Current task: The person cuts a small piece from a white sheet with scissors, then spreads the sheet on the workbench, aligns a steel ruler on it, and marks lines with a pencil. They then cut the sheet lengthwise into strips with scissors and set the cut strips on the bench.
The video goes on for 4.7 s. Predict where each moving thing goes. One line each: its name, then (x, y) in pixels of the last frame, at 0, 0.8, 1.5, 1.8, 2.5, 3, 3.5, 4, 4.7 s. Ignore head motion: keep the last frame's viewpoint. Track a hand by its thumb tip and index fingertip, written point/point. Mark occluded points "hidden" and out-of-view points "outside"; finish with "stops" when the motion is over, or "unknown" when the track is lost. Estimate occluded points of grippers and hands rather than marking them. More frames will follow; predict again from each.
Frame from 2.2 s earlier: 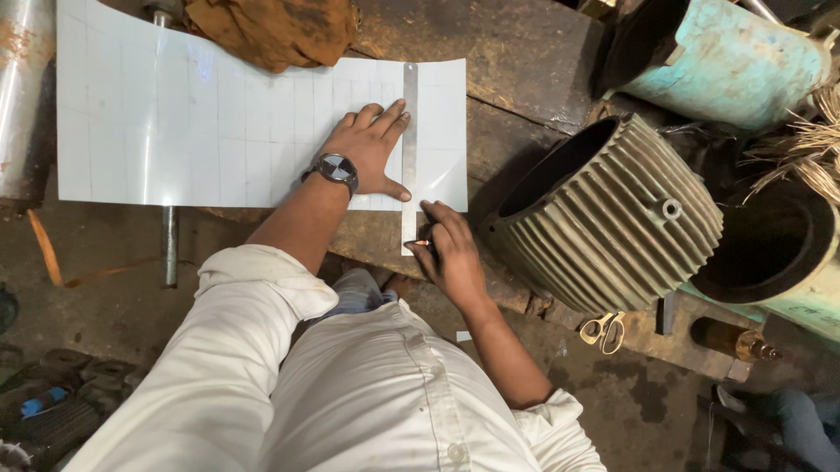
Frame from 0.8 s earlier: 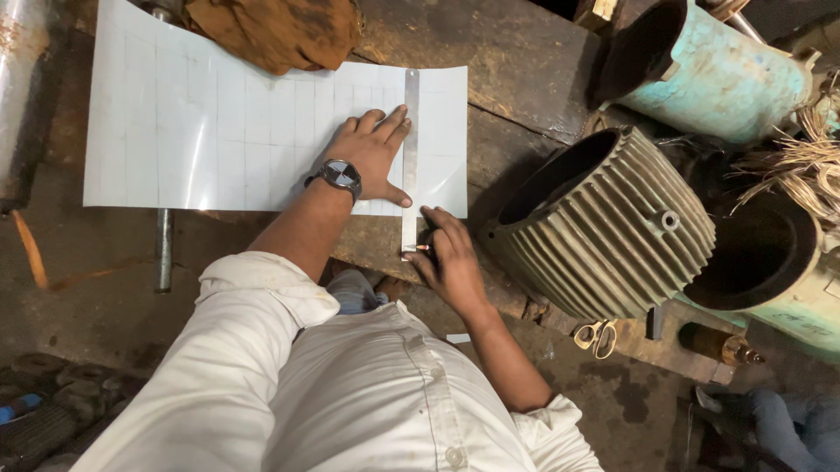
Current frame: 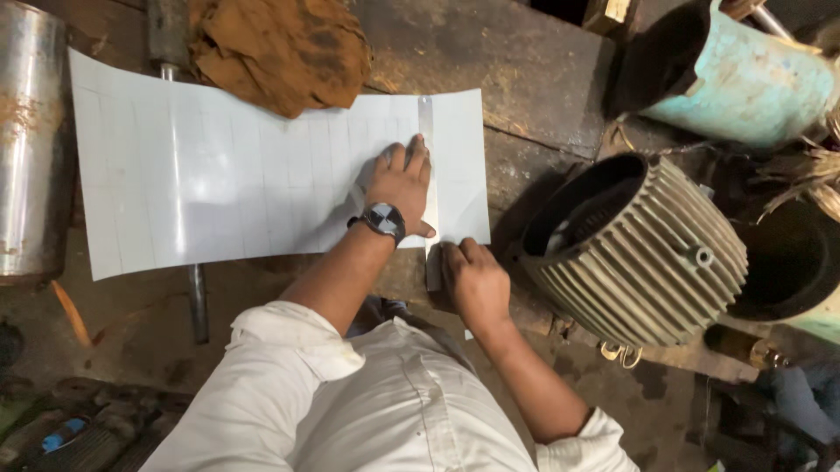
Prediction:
large white lined sheet: (282, 181) (314, 186) (309, 185) (293, 183) (310, 176) (335, 190) (334, 196) (308, 188) (334, 190)
steel ruler: (429, 191) (428, 197) (454, 209) (454, 209) (535, 205) (512, 224) stops
brass-handled scissors: (622, 350) (622, 350) (622, 350) (622, 350) (622, 350) (622, 350) (644, 337) (640, 331) (591, 378)
short white strip: (357, 198) (361, 209) (366, 221) (416, 210) (516, 187) stops
left hand: (427, 235)/(423, 154) (426, 237)/(421, 158) (317, 238)/(316, 207) (287, 247)/(294, 221) (325, 256)/(331, 230) (484, 229)/(494, 211) (507, 201)/(514, 194) (591, 151)/(580, 131) (316, 209)/(299, 172)
right hand: (447, 257)/(449, 250) (448, 285)/(451, 276) (402, 278)/(401, 258) (388, 252)/(381, 226) (466, 252)/(483, 214) (528, 368)/(533, 356) (614, 353)/(634, 345) (609, 336)/(634, 335) (554, 397)/(559, 376)

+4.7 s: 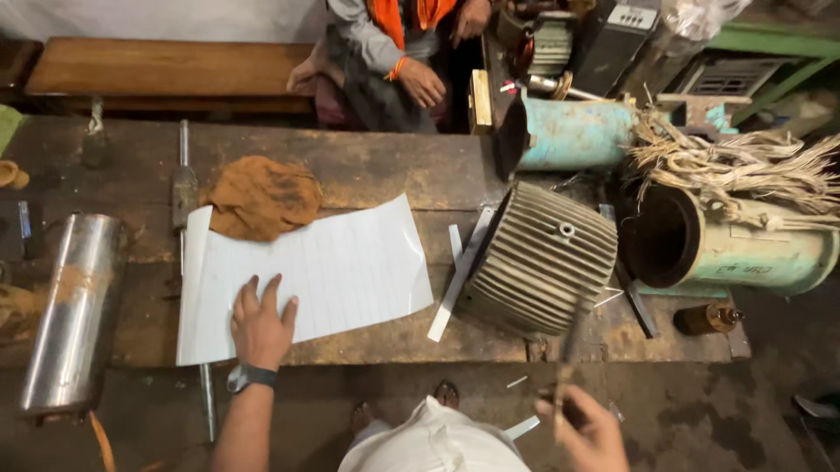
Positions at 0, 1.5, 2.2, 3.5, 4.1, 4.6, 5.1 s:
large white lined sheet: (310, 279) (304, 278) (308, 279) (306, 290) (306, 290) (334, 258) (303, 214)
brass-handled scissors: (563, 374) (441, 398) (429, 373) (452, 424) (467, 419) (449, 385) (436, 391)
orange-brown rag: (264, 198) (264, 198) (264, 198) (262, 194) (79, 233) (91, 232) (91, 232)
left hand: (297, 296)/(280, 271) (310, 274)/(295, 247) (304, 290)/(283, 264) (269, 225)/(280, 178) (207, 270)/(189, 267) (338, 282)/(335, 233) (338, 258)/(308, 232)
right hand: (547, 411)/(546, 391) (433, 440)/(448, 446) (433, 404)/(441, 421) (465, 466)/(481, 460) (476, 463)/(493, 459) (453, 427)/(474, 421) (440, 433)/(449, 443)

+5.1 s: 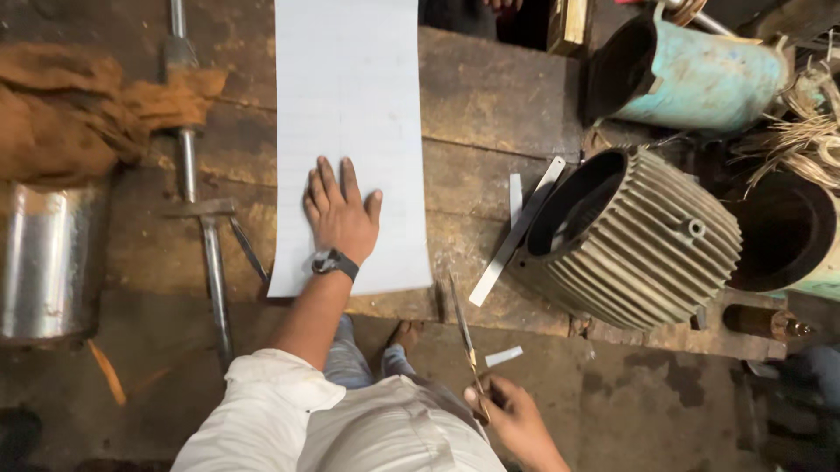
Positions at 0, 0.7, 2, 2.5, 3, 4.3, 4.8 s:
large white lined sheet: (349, 138) (358, 167) (366, 152) stops
brass-handled scissors: (471, 357) (433, 334) (427, 317) (425, 295) (423, 273) (416, 228) (413, 210)
left hand: (377, 192)/(344, 155) (361, 236)/(336, 205) (356, 237)/(337, 204) stops
right hand: (468, 396)/(475, 405) (434, 365)/(431, 381) (420, 344)/(425, 362) (417, 320)/(425, 339) (411, 293)/(418, 312) (404, 238)/(410, 259) (399, 222)/(406, 245)

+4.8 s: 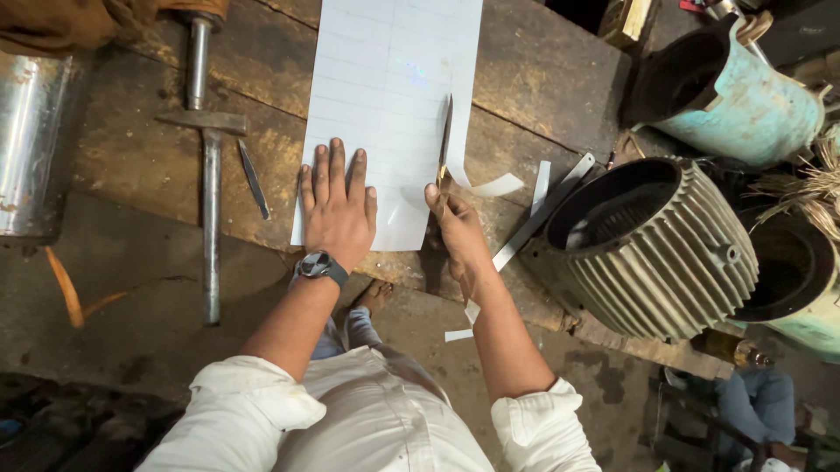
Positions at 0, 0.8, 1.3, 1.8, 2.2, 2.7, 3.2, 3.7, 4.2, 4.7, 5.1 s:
large white lined sheet: (387, 98) (387, 98) (387, 98) (387, 98) (387, 98) (387, 98) (387, 98) (370, 118) (365, 107) stops
brass-handled scissors: (441, 173) (445, 143) (446, 120) (449, 99) (449, 85) (450, 68) (451, 61) (440, 115) (438, 110) (437, 110) (444, 96)
long curled white strip: (483, 187) (483, 187) (487, 104) (463, 72) (478, 70) (479, 46) (484, 40) (473, 47) (477, 77) (480, 66) (487, 60)
left hand: (374, 186)/(362, 141) (372, 184)/(361, 141) (372, 183)/(359, 141) (370, 184)/(358, 141) (369, 185)/(357, 143) (367, 186)/(355, 143) (368, 189)/(356, 147) (356, 239)/(345, 205) (359, 195)/(347, 155) stops
right hand: (425, 183)/(423, 209) (432, 154)/(428, 174) (433, 130)/(425, 146) (434, 103)/(433, 128) (434, 91)/(431, 117) (436, 69)/(433, 97) (437, 65)/(435, 94) (428, 130)/(425, 155) (428, 126)/(423, 151) (423, 124)/(424, 153) (430, 109)/(428, 135)

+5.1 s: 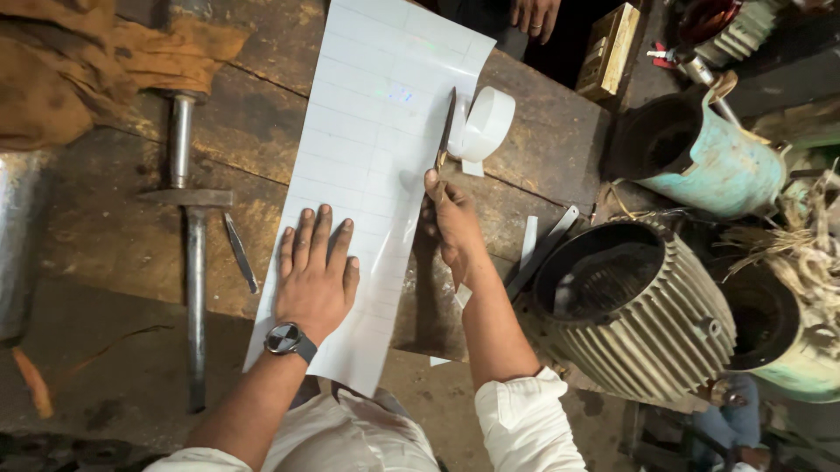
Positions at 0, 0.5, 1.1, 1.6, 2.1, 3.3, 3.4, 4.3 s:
large white lined sheet: (365, 181) (365, 181) (365, 181) (365, 181) (365, 181) (358, 179) (365, 189) (373, 138)
brass-handled scissors: (441, 159) (443, 145) (449, 123) (450, 127) (452, 116) (475, 265) (472, 318) (458, 378)
long curled white strip: (483, 127) (483, 115) (493, 98) (495, 97) (498, 79) (527, 110) stops
left hand: (353, 261)/(347, 222) (353, 260)/(348, 221) (353, 261)/(349, 223) (354, 262)/(349, 223) (354, 263)/(349, 223) (370, 259)/(355, 219) (374, 250)/(363, 215) (388, 181)/(391, 137)
right hand: (428, 172)/(424, 194) (433, 156)/(429, 178) (439, 133)/(434, 155) (440, 136)/(432, 159) (441, 125)/(436, 149) (462, 296)/(473, 300) (460, 354)/(469, 354) (441, 416)/(456, 417)

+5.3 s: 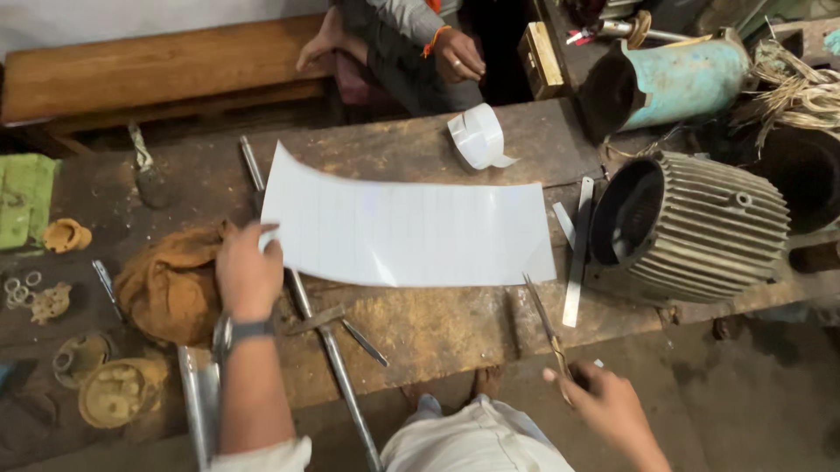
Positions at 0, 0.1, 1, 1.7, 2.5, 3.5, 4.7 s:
large white lined sheet: (407, 233) (405, 242) (424, 243) (417, 247) stops
brass-handled scissors: (555, 345) (555, 343) (541, 352) (537, 338) (537, 344) (532, 307) (528, 262)
left hand: (275, 238)/(273, 222) (271, 267)/(266, 249) (401, 263)/(383, 235) (404, 265)/(388, 236) (406, 263)/(388, 236) (408, 263)/(401, 238) (410, 265)/(403, 239)
right hand: (550, 379)/(568, 391) (548, 380)/(567, 385) (542, 378)/(547, 392) (540, 362)/(545, 383) (536, 372)/(543, 389) (528, 328)/(537, 349) (524, 278)/(530, 302)

